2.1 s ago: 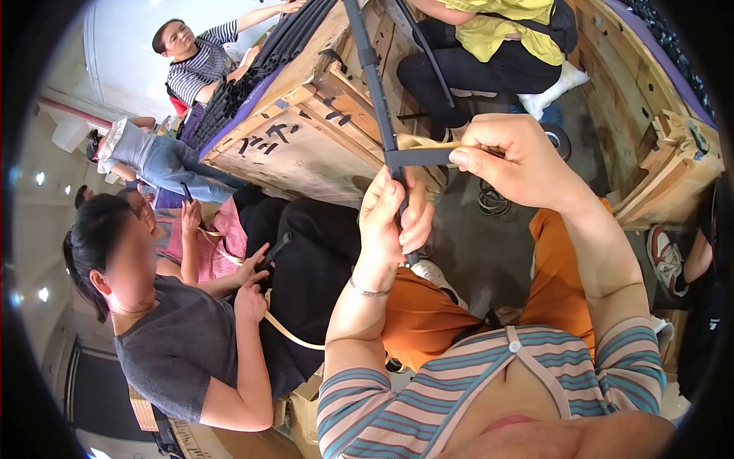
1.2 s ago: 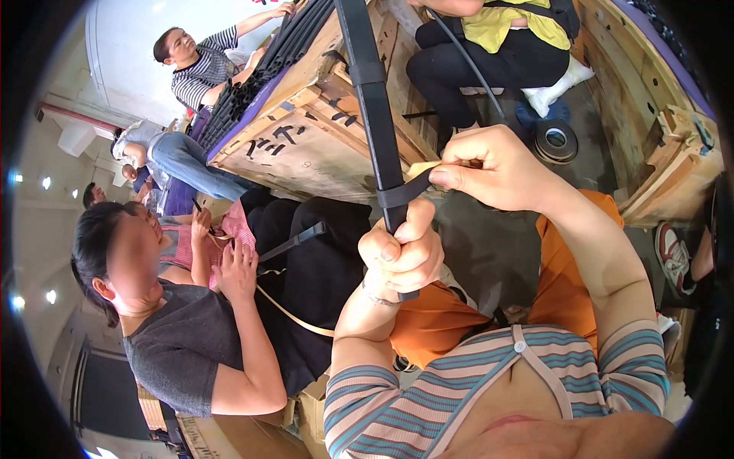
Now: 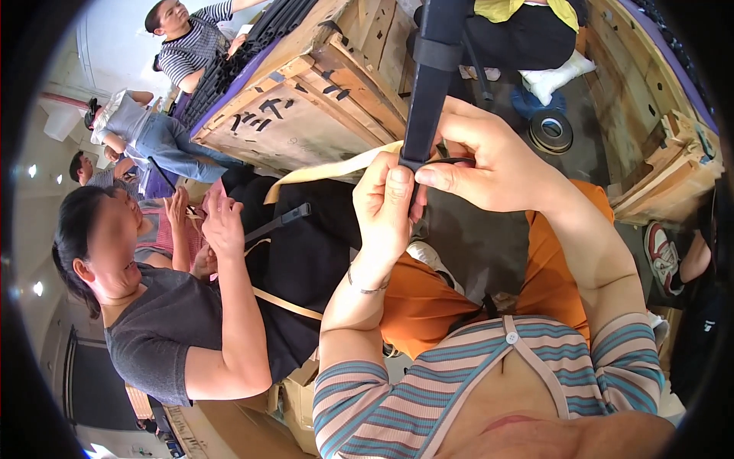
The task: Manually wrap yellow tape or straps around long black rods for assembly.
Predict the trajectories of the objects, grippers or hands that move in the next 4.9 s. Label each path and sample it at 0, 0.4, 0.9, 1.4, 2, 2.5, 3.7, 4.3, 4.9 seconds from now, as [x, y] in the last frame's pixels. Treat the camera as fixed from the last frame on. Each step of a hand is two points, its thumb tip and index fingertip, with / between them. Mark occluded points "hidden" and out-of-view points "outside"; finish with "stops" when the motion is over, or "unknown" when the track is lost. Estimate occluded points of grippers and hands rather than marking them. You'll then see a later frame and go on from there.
long black rod: [429, 92] [390, 80] [392, 80] [400, 90] [377, 96] [362, 80] hidden hidden hidden
black tape strip with yellow backing: [413, 158] [434, 155] [435, 152] [448, 166] [425, 140] [434, 145] [454, 152] [457, 158] [463, 150]
left hand: [398, 163]/[416, 179] [383, 157]/[411, 167] [391, 153]/[415, 165] [381, 157]/[430, 195] [374, 146]/[406, 191] [369, 142]/[402, 170] [245, 40]/[244, 43] [257, 44]/[256, 46] [247, 26]/[232, 33]
right hand: [429, 172]/[434, 158] [425, 164]/[438, 167] [426, 157]/[425, 158] [420, 130]/[410, 133] [404, 143]/[382, 130] [435, 138]/[407, 113] [475, 167]/[452, 140] [485, 169]/[462, 143] [481, 157]/[462, 135]

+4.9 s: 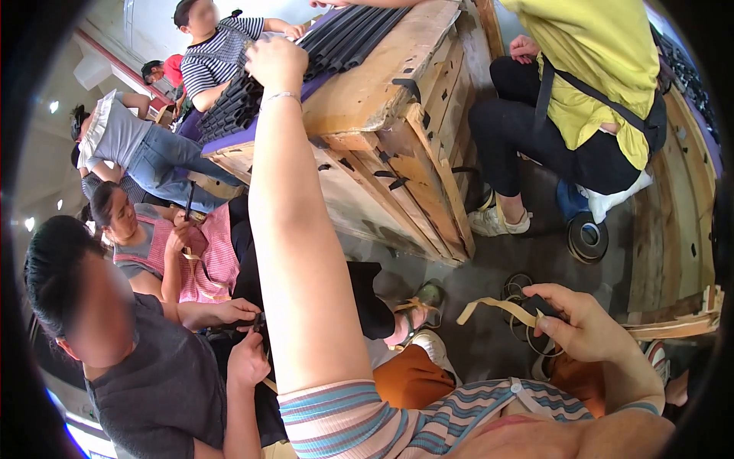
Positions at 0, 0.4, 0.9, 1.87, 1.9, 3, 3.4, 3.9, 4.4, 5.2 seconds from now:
long black rod: hidden hidden hidden [317, 93] [316, 92] [253, 288] [424, 193] [447, 319] [476, 334] [529, 325]
black tape strip with yellow backing: [525, 312] [531, 318] [521, 333] hidden hidden [542, 378] [517, 347] [516, 321] [572, 341] [579, 302]
left hand: [290, 45]/[269, 49] [310, 50]/[308, 53] [297, 59]/[292, 62] [297, 108]/[289, 121] [299, 105]/[292, 119] [421, 293]/[429, 290] [508, 347]/[512, 328] [439, 309]/[477, 293] [497, 306]/[510, 304] [573, 309]/[573, 292]
right hand: [541, 326]/[529, 293] [548, 331]/[533, 301] [536, 346]/[522, 315] unknown

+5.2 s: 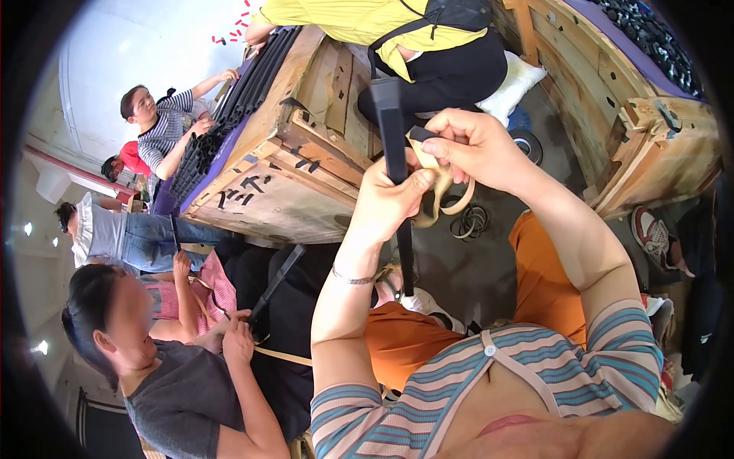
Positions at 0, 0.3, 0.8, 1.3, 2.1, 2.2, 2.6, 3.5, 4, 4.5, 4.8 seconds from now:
long black rod: [400, 195] [395, 193] [421, 213] [405, 196] [405, 193] [404, 192] [405, 192] [404, 191] [401, 179] [401, 190] [408, 182]
black tape strip with yellow backing: [431, 163] [432, 168] [451, 184] [446, 125] [425, 169] [424, 169] [425, 168] [421, 159] [418, 155] [418, 151] [423, 146]
left hand: [428, 169]/[426, 160] [427, 168]/[424, 167] [449, 183]/[447, 182] [405, 187]/[421, 204] [401, 191]/[420, 210] [401, 190]/[419, 209] [402, 190]/[421, 209] [392, 179]/[411, 204] [404, 182]/[406, 191] [401, 176]/[407, 186] [397, 175]/[422, 191]
right hand: [427, 138]/[429, 147] [436, 141]/[432, 155] [428, 146]/[428, 158] [460, 114]/[468, 129] [426, 158]/[435, 163] [424, 160]/[433, 165] [424, 160]/[435, 166] [425, 151]/[439, 161] [423, 152]/[435, 158] [422, 145]/[427, 152] [428, 145]/[433, 150]

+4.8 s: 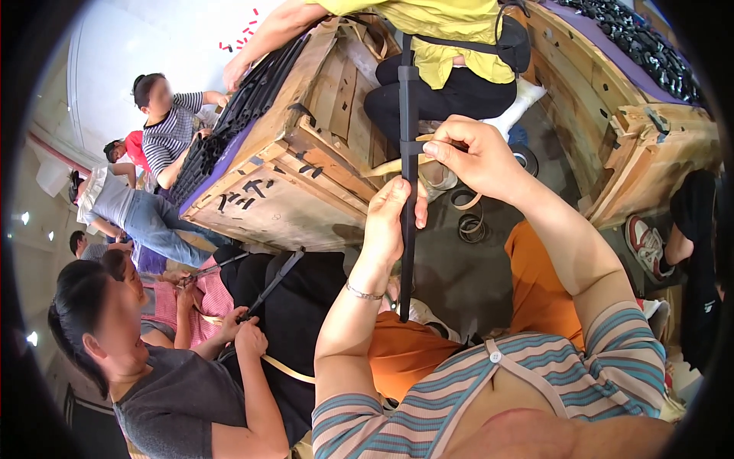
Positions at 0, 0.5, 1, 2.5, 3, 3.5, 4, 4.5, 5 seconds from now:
long black rod: [409, 184] [392, 190] [378, 198] [396, 204] [423, 194] [397, 207] [404, 209] [434, 207] [353, 193]
black tape strip with yellow backing: [424, 149] [425, 146] [418, 153] [407, 166] [410, 170] [414, 155] [414, 157] [410, 167] [383, 188]
left hand: [399, 176]/[422, 192] [370, 174]/[407, 194] [359, 176]/[388, 213] [379, 182]/[414, 205] [398, 207]/[424, 240] [369, 182]/[404, 227] [375, 183]/[407, 231] [412, 198]/[446, 237] [371, 197]/[392, 202]
right hand: [428, 148]/[433, 154] [441, 145]/[451, 152] [443, 151]/[452, 156] [416, 169]/[416, 167] [421, 162]/[417, 172] [395, 166]/[393, 166] [400, 178]/[395, 173] [435, 131]/[420, 120] [394, 184]/[397, 198]

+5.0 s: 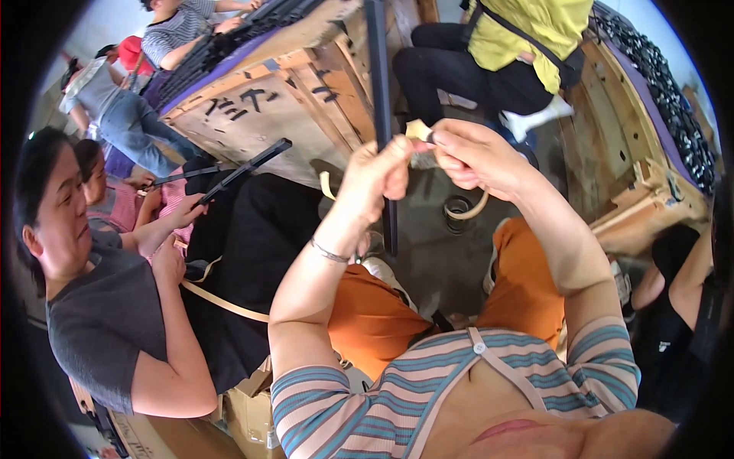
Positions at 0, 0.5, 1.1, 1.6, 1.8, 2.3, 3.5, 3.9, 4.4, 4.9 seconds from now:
long black rod: [384, 126] [366, 135] [411, 100] [426, 102] [428, 97] [425, 99] [439, 94] [419, 106] [406, 99] [395, 92]
black tape strip with yellow backing: [422, 133] [408, 150] [439, 139] [451, 148] [456, 149] [453, 155] [443, 149] [453, 117] [464, 121] [464, 122]
left hand: [405, 138]/[421, 152] [403, 135]/[403, 144] [401, 147]/[412, 169] [407, 154]/[420, 180] [408, 155]/[419, 182] [405, 155]/[414, 182] [440, 168]/[430, 176] [404, 158]/[418, 170] [393, 157]/[412, 170] [405, 148]/[394, 151]
right hand: [439, 132]/[434, 149] [419, 166]/[420, 168] [445, 117]/[439, 127] [452, 113]/[448, 120] [450, 112]/[448, 121] [444, 116]/[443, 124] [443, 112]/[432, 115] [458, 113]/[454, 115] [478, 117]/[479, 128] [477, 125]/[481, 137]

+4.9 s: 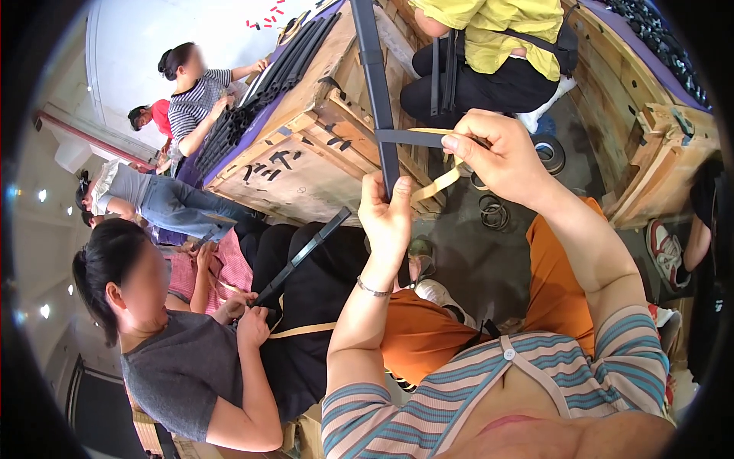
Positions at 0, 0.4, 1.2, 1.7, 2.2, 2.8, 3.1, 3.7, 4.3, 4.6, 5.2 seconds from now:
long black rod: [384, 132] [388, 135] [377, 145] [390, 148] [423, 148] [513, 201] [445, 159] [436, 158] [437, 158] [365, 158] [368, 138]
black tape strip with yellow backing: [438, 142] [444, 141] [449, 139] [445, 150] [453, 154] [408, 187] [459, 145] [458, 143] [454, 143] [426, 159] [378, 215]
left hand: [407, 177]/[399, 182] [404, 184]/[405, 190] [368, 193]/[409, 185] [375, 197]/[412, 189] [408, 190]/[436, 192] [452, 219]/[472, 244] [429, 198]/[453, 227] [433, 200]/[436, 227] [431, 193]/[437, 222] [368, 185]/[404, 192] [422, 178]/[437, 178]
right hand: [449, 141]/[460, 149] [451, 133]/[461, 146] [459, 135]/[469, 145] [450, 141]/[457, 151] [439, 157]/[438, 155] [433, 169]/[424, 174] [457, 123]/[428, 150] [447, 160]/[425, 147] [446, 159]/[422, 145] [442, 170]/[438, 185] [441, 176]/[431, 194]

